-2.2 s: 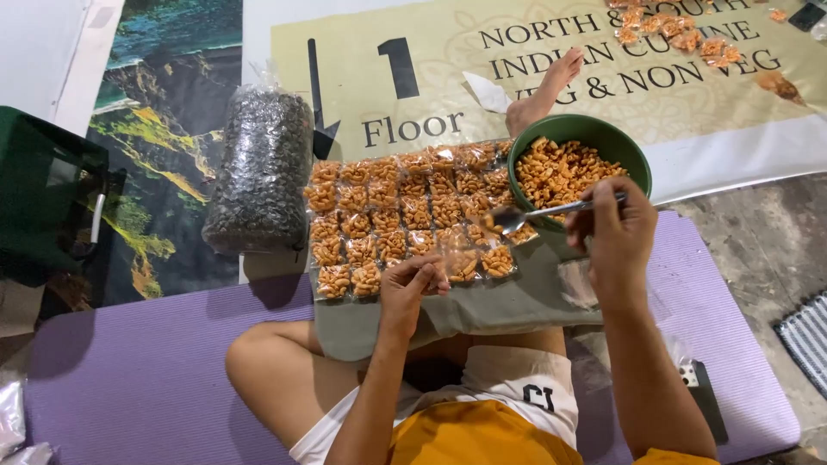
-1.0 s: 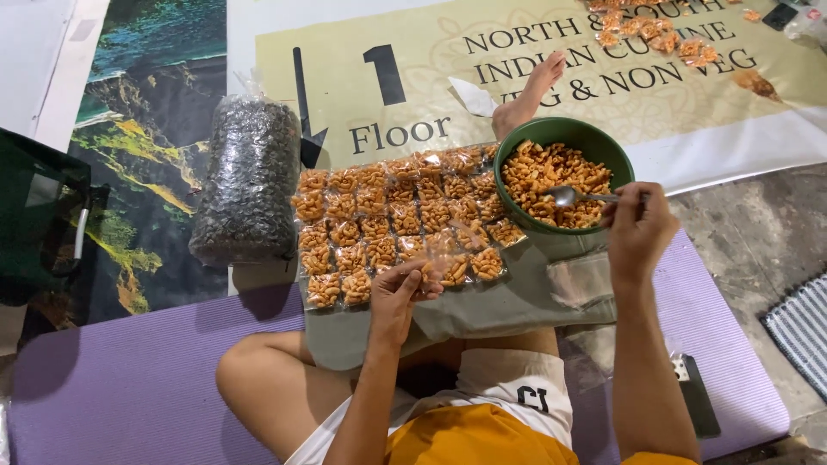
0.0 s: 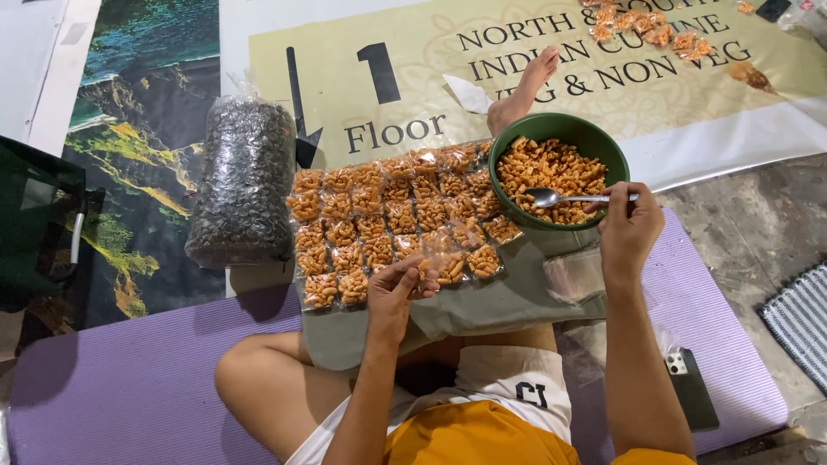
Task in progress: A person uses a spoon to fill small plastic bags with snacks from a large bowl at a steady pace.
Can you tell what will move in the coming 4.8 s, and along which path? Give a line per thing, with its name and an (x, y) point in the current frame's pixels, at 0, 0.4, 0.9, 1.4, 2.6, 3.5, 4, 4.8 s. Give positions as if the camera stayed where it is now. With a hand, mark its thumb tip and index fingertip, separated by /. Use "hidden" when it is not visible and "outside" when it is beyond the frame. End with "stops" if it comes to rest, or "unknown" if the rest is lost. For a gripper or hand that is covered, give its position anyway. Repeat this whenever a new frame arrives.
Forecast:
metal spoon: (580, 198) (561, 197) (580, 193) (534, 209) (586, 195) (577, 183) (567, 189) (478, 243)
right hand: (625, 187)/(607, 194) (595, 184)/(580, 196) (628, 183)/(610, 190) (580, 182)/(560, 199) (619, 187)/(605, 199) (623, 169)/(600, 177) (625, 167)/(599, 180) (494, 254)/(487, 250)

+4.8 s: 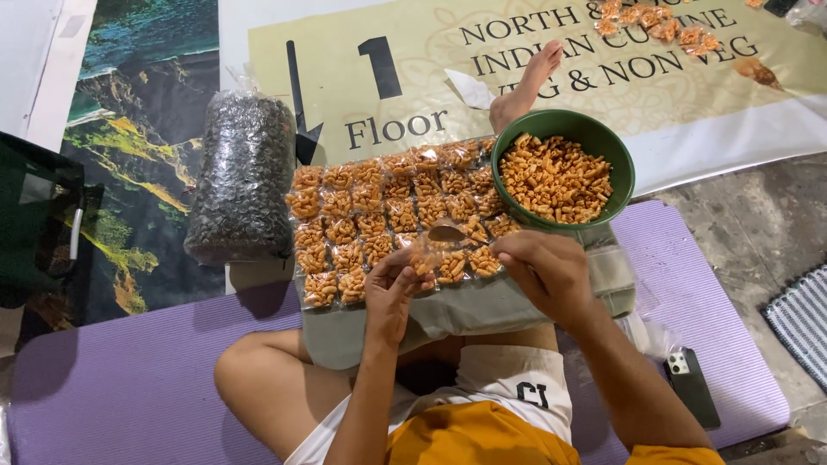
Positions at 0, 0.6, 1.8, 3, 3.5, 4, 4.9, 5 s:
metal spoon: (481, 242) (577, 182) (568, 183) (565, 185) (577, 187) (521, 215) (473, 257) (482, 252)
left hand: (410, 269)/(409, 255) (410, 271)/(408, 255) (410, 274)/(410, 258) (411, 275)/(408, 254) (410, 275)/(408, 254) (413, 275)/(407, 252) (427, 274)/(423, 257) (426, 273)/(420, 259)
right hand: (497, 252)/(490, 249) (610, 169)/(593, 182) (608, 168)/(590, 178) (606, 170)/(585, 179) (630, 166)/(606, 177) (565, 185)/(547, 205) (495, 261)/(481, 260) (508, 257)/(500, 252)

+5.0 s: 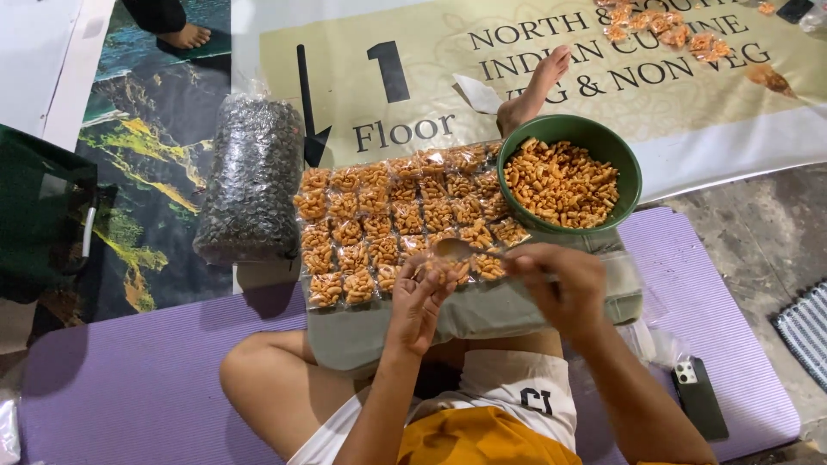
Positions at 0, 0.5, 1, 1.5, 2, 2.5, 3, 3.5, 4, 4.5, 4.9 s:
metal spoon: (488, 254) (604, 196) (564, 197) (566, 198) (564, 191) (571, 185) (542, 216) (479, 256) (537, 228) (574, 202) (576, 204)
right hand: (515, 260)/(507, 255) (638, 183)/(627, 188) (592, 187)/(577, 203) (614, 187)/(595, 197) (592, 177)/(578, 187) (614, 172)/(598, 179) (585, 191)/(569, 206) (498, 255)/(489, 254) (592, 221)/(576, 252) (602, 189)/(586, 201) (618, 191)/(599, 198)

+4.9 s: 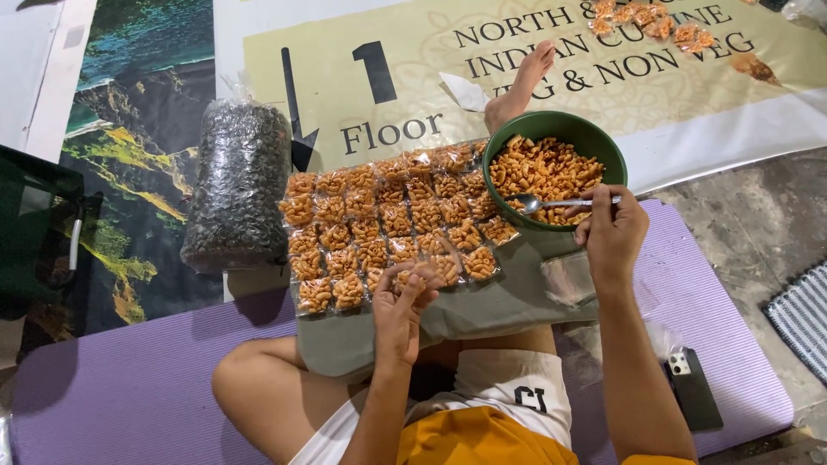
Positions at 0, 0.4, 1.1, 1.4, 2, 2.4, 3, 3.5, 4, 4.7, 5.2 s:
metal spoon: (566, 203) (579, 198) (519, 223) (478, 252) (483, 259) (494, 251) (582, 200) (569, 202) (576, 200) (532, 222) (472, 258)
small clear plastic snack bag: (417, 276) (419, 276) (434, 269) (439, 272) (433, 275) (431, 272) (422, 275) (417, 277) (421, 278) (430, 273) (435, 275)
left hand: (413, 278)/(409, 265) (399, 272)/(408, 262) (410, 272)/(420, 260) (415, 275)/(426, 262) (429, 275)/(429, 259) (427, 272)/(429, 261) (425, 276)/(419, 264) (412, 273)/(408, 267) (413, 274)/(415, 262) (422, 274)/(423, 259) (424, 275)/(427, 260)
right hand: (607, 188)/(588, 196) (627, 183)/(606, 192) (564, 201)/(544, 215) (503, 240)/(496, 246) (510, 256)/(497, 257) (541, 238)/(521, 246) (612, 187)/(601, 191) (610, 186)/(589, 196) (621, 185)/(599, 193) (582, 194)/(563, 209) (496, 259)/(485, 256)

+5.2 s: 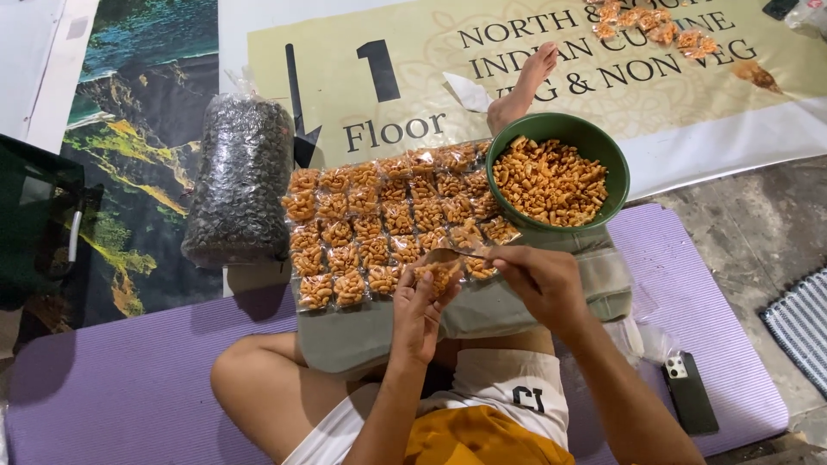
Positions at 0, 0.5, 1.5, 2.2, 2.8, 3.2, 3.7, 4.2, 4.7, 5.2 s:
metal spoon: (476, 257) (481, 255) (577, 196) (558, 210) (554, 212) (567, 211) (566, 212) (581, 206) (512, 236) (517, 243)
right hand: (499, 259)/(489, 256) (502, 248)/(488, 250) (602, 189)/(591, 200) (588, 205)/(570, 210) (582, 210)/(563, 216) (601, 208)/(583, 211) (605, 207)/(586, 211) (633, 199)/(612, 204) (549, 226)/(536, 234) (570, 242)/(546, 247)

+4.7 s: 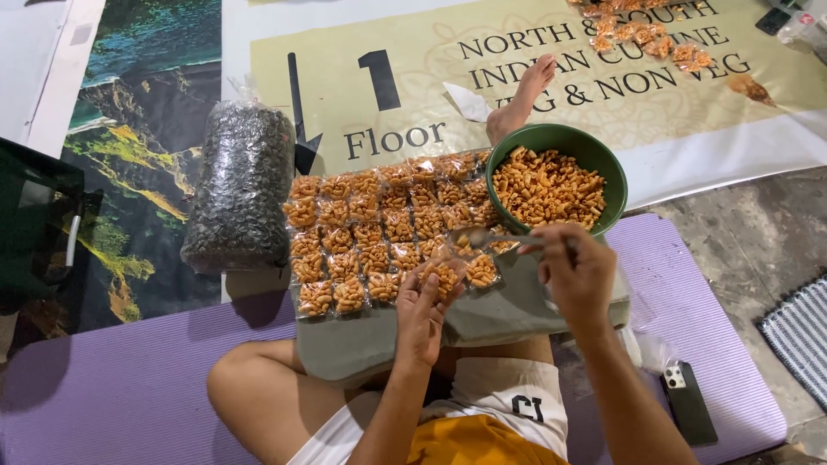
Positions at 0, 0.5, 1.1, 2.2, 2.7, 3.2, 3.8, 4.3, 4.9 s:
metal spoon: (512, 239) (517, 246) (570, 213) (586, 215) (511, 256) (580, 220) (548, 196) (559, 197) (575, 208)
small clear plastic snack bag: (441, 274) (442, 275) (438, 283) (442, 282) (444, 280) (443, 286) (445, 296) (447, 289) (449, 280)
left hand: (432, 276)/(435, 262) (435, 279)/(435, 263) (439, 286)/(433, 268) (429, 284)/(433, 262) (429, 282)/(430, 259) (445, 298)/(436, 262) (449, 299)/(441, 270) (433, 287)/(440, 263) (431, 284)/(439, 259)
right hand: (548, 230)/(535, 237) (569, 245)/(545, 250) (598, 201)/(582, 212) (643, 199)/(618, 210) (541, 240)/(528, 251) (628, 214)/(610, 220) (576, 184)/(560, 192) (600, 180)/(580, 190) (627, 183)/(602, 199)

